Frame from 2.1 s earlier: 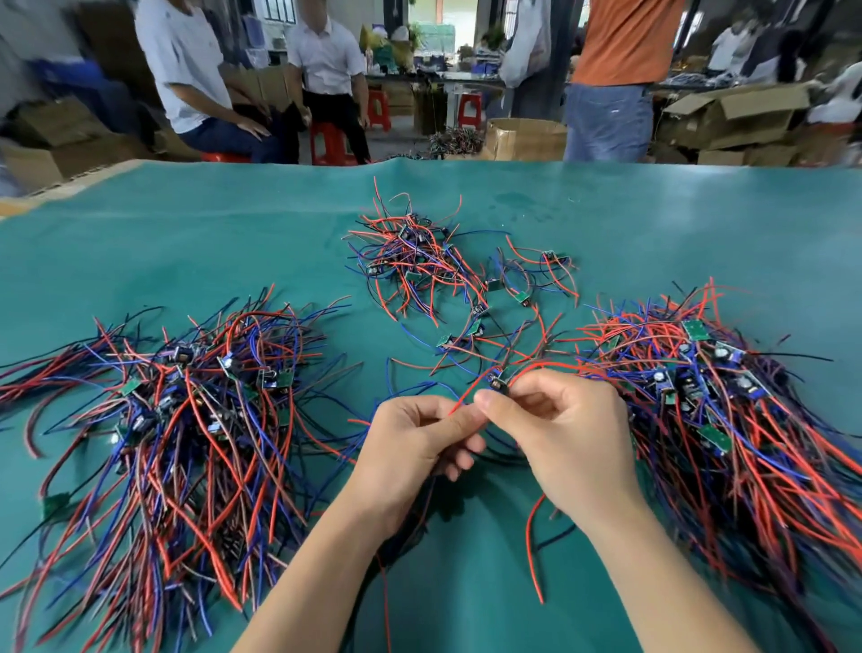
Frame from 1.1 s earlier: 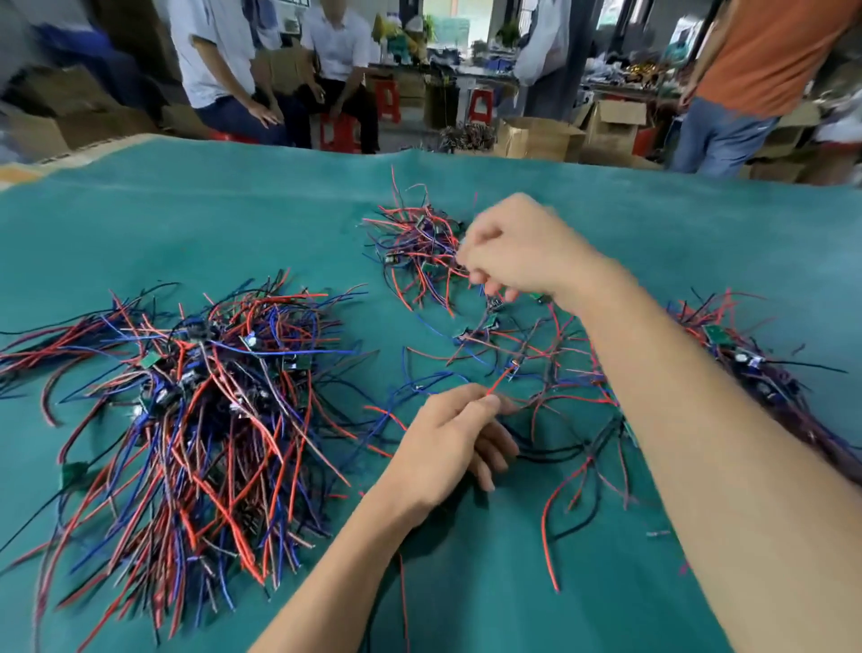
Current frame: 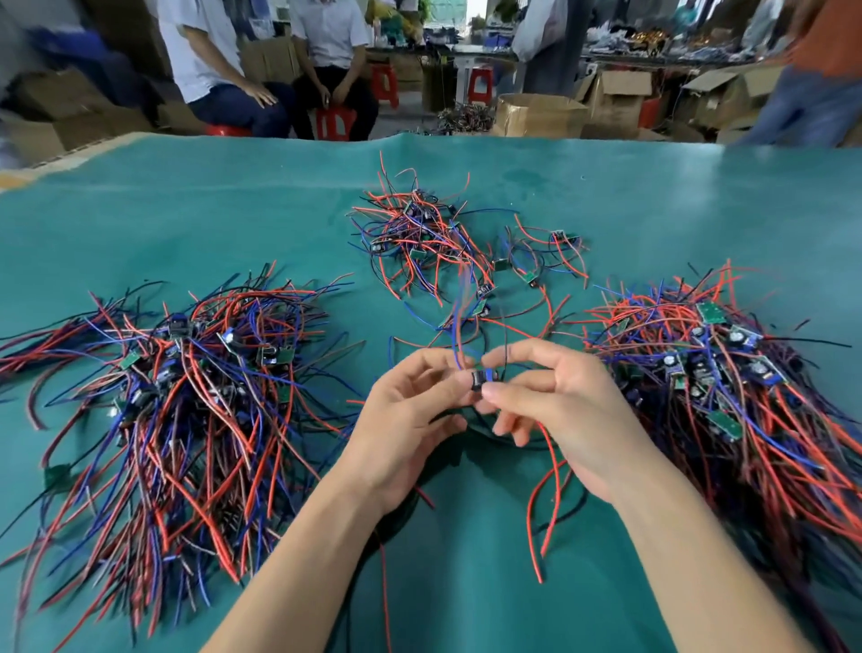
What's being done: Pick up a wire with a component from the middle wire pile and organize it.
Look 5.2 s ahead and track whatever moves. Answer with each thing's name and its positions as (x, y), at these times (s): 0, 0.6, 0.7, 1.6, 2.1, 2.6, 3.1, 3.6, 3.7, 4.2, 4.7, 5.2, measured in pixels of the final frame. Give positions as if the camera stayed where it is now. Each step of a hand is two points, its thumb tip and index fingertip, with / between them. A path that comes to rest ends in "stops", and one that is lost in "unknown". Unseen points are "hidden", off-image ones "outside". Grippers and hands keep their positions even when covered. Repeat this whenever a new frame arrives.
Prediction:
small circuit board with colored wires: (482, 378) (493, 388) (495, 389) (491, 387) (493, 398) (449, 362) (489, 384) (581, 310) (606, 254) (190, 355) stops
small circuit board with colored wires: hidden hidden hidden hidden hidden hidden hidden hidden hidden hidden (485, 259) (546, 343)
left hand: (475, 380)/(472, 371) (474, 361)/(499, 384) (502, 393)/(500, 404) (500, 388)/(482, 418) (502, 408)/(487, 437) (468, 371)/(480, 381) (485, 399)/(498, 417) (510, 418)/(520, 445) (511, 420)/(521, 444) (493, 426)/(509, 430) (483, 411)/(499, 410) (477, 374)/(495, 386)
right hand: (484, 393)/(484, 369) (502, 399)/(492, 381) (489, 412)/(478, 390) (486, 374)/(490, 378) (561, 332)/(561, 349) (602, 316)/(581, 329) (483, 369)/(482, 373) (583, 291)/(591, 308) (614, 225)/(618, 249) (249, 237)/(306, 276) (476, 277)/(474, 251) (561, 353)/(552, 323)

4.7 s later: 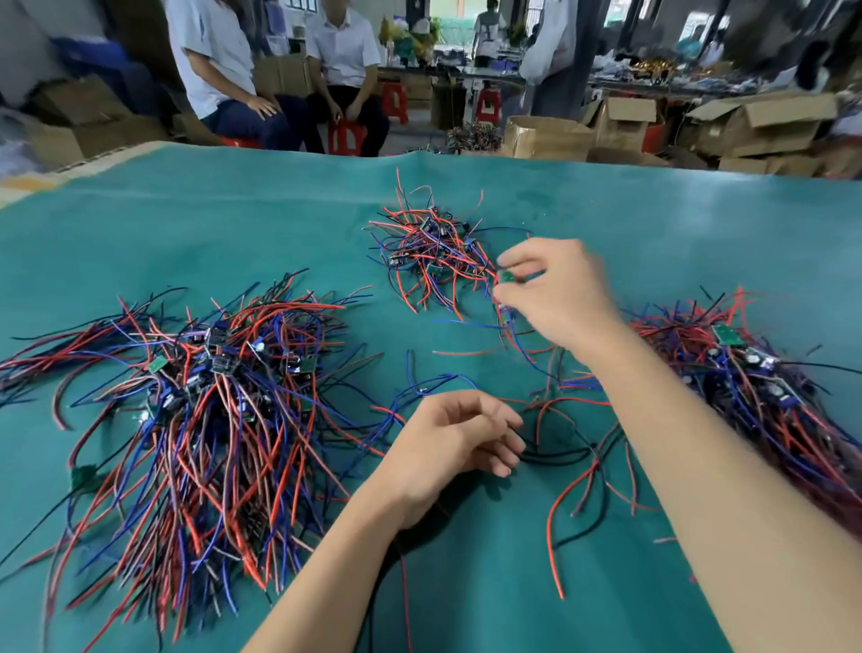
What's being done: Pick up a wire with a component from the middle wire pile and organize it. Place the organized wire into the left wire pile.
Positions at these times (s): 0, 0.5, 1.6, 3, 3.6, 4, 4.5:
small circuit board with colored wires: (506, 277) (570, 362) (524, 416) (452, 201) (164, 379) hidden hidden
small circuit board with colored wires: hidden (516, 328) (516, 328) hidden (506, 324) (554, 315) (507, 385)
left hand: (503, 427)/(518, 426) (499, 389)/(515, 402) (524, 430)/(517, 449) (539, 449)/(555, 433) (522, 438)/(534, 421) (513, 430)/(529, 418) (508, 398)/(508, 425)
right hand: (496, 295)/(495, 270) (584, 372)/(576, 343) (647, 336)/(631, 343) (427, 157)/(435, 188) (507, 333)/(500, 317) (560, 314)/(576, 288) (514, 384)/(513, 362)

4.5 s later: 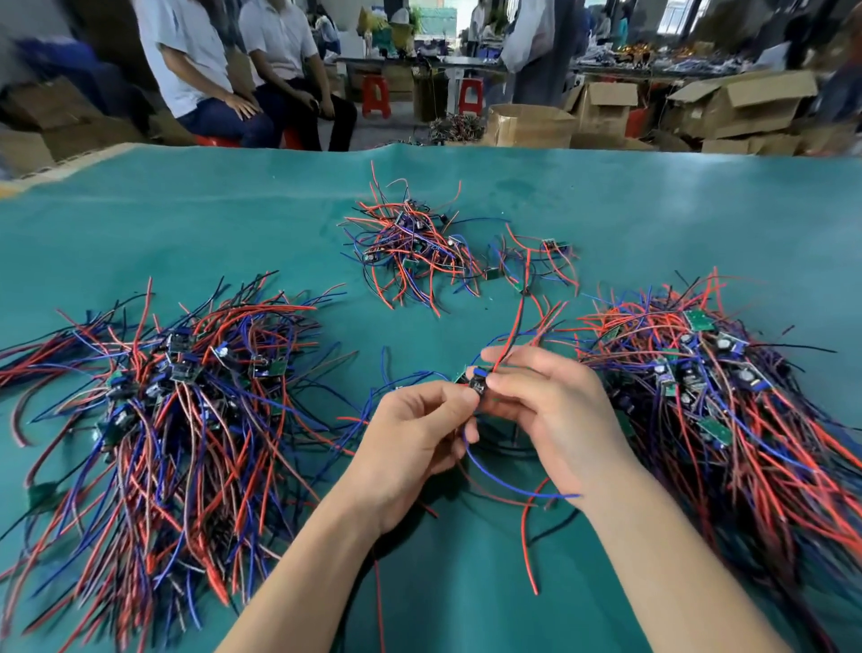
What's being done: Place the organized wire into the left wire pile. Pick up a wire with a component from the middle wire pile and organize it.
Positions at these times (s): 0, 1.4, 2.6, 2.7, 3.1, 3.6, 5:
small circuit board with colored wires: (475, 380) (502, 425) (476, 161) (308, 150) (169, 371) hidden hidden
small circuit board with colored wires: hidden (467, 374) (467, 374) (467, 374) (456, 372) (444, 369) (473, 403)
left hand: (478, 393)/(478, 420) (498, 438)/(505, 460) (510, 473)/(529, 498) (502, 475)/(508, 502) (477, 420)/(496, 415) (455, 382)/(460, 368) (476, 387)/(488, 432)
right hand: (485, 378)/(484, 355) (657, 310)/(634, 321) (476, 137)/(495, 175) (287, 122)/(309, 172) (452, 349)/(452, 343) (467, 385)/(448, 336) (466, 379)/(462, 393)

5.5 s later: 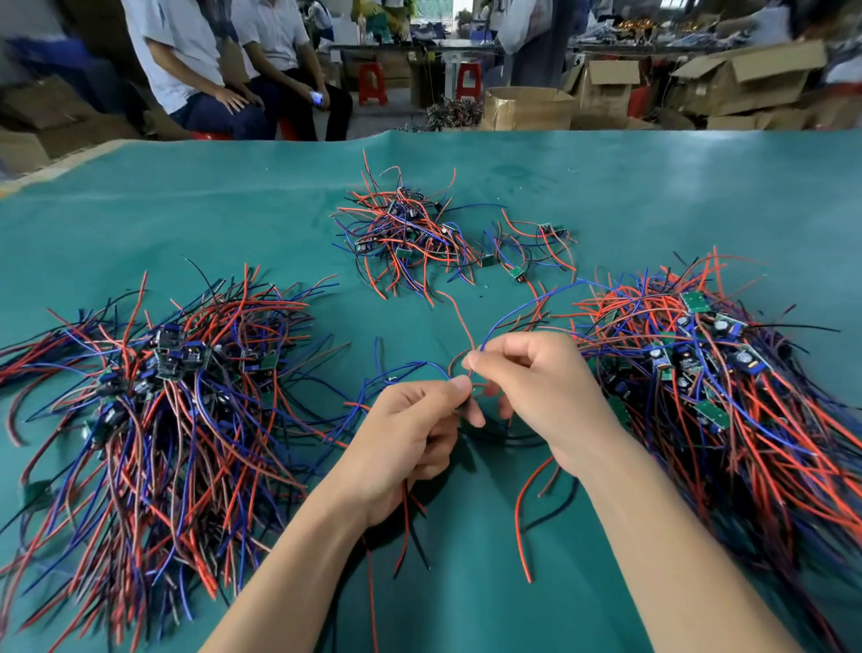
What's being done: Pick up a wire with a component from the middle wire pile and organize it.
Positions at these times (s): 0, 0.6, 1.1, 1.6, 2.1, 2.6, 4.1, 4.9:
small circuit board with colored wires: (467, 386) (486, 396) (441, 365) (459, 350) (596, 202) (212, 312) hidden hidden
small circuit board with colored wires: (519, 272) (519, 272) (519, 272) (519, 272) (519, 272) hidden (494, 366) (483, 401)
left hand: (470, 380)/(479, 425) (490, 394)/(486, 441) (442, 365)/(478, 374) (455, 379)/(481, 398) (482, 415)/(509, 427) (485, 429)/(507, 423) (456, 374)/(471, 368) (473, 423)/(470, 411)
right hand: (468, 354)/(468, 373) (539, 313)/(541, 339) (588, 289)/(570, 315) (449, 369)/(456, 356) (578, 206)/(596, 194) (330, 219)/(359, 244) (502, 366)/(486, 327) (533, 333)/(522, 348)

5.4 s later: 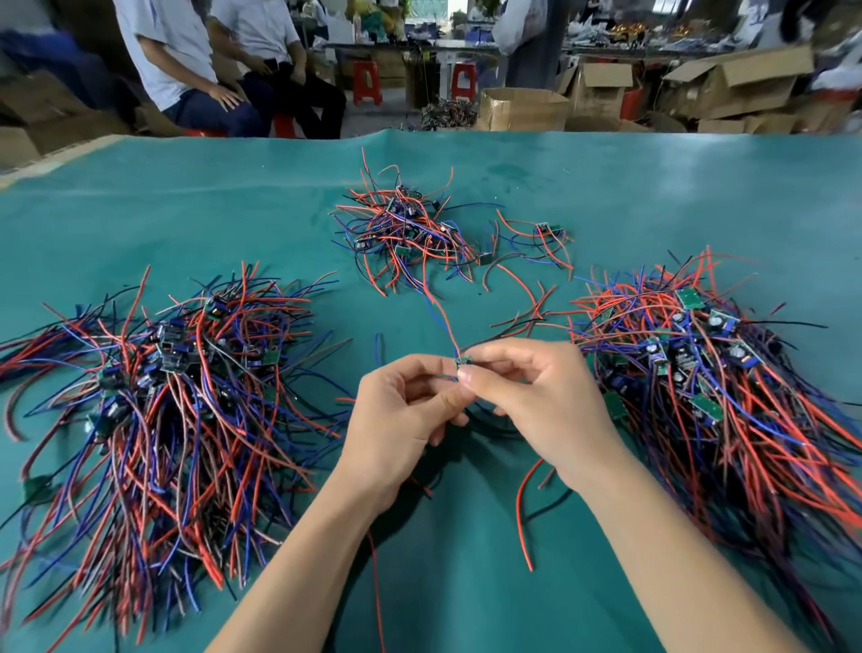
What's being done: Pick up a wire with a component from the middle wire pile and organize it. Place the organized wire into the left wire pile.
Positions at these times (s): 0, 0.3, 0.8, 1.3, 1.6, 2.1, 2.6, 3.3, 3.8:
small circuit board with colored wires: (462, 365) (499, 331) (749, 261) hidden hidden hidden hidden hidden hidden
small circuit board with colored wires: hidden hidden hidden hidden (462, 276) (445, 354) (484, 387) (489, 389) (495, 402)
left hand: (475, 389)/(465, 377) (476, 382)/(476, 392) (488, 405)/(485, 410) (470, 405)/(481, 402) (450, 385)/(462, 373) (450, 374)/(461, 376) (484, 412)/(480, 405) (490, 395)/(488, 406) (500, 406)/(483, 424)
right hand: (462, 371)/(461, 365) (498, 331)/(499, 332) (739, 241)/(763, 242) (412, 294)/(440, 291) (451, 278)/(464, 290) (443, 507)/(474, 511) (487, 373)/(485, 376) (494, 375)/(484, 372) (551, 331)/(553, 356)

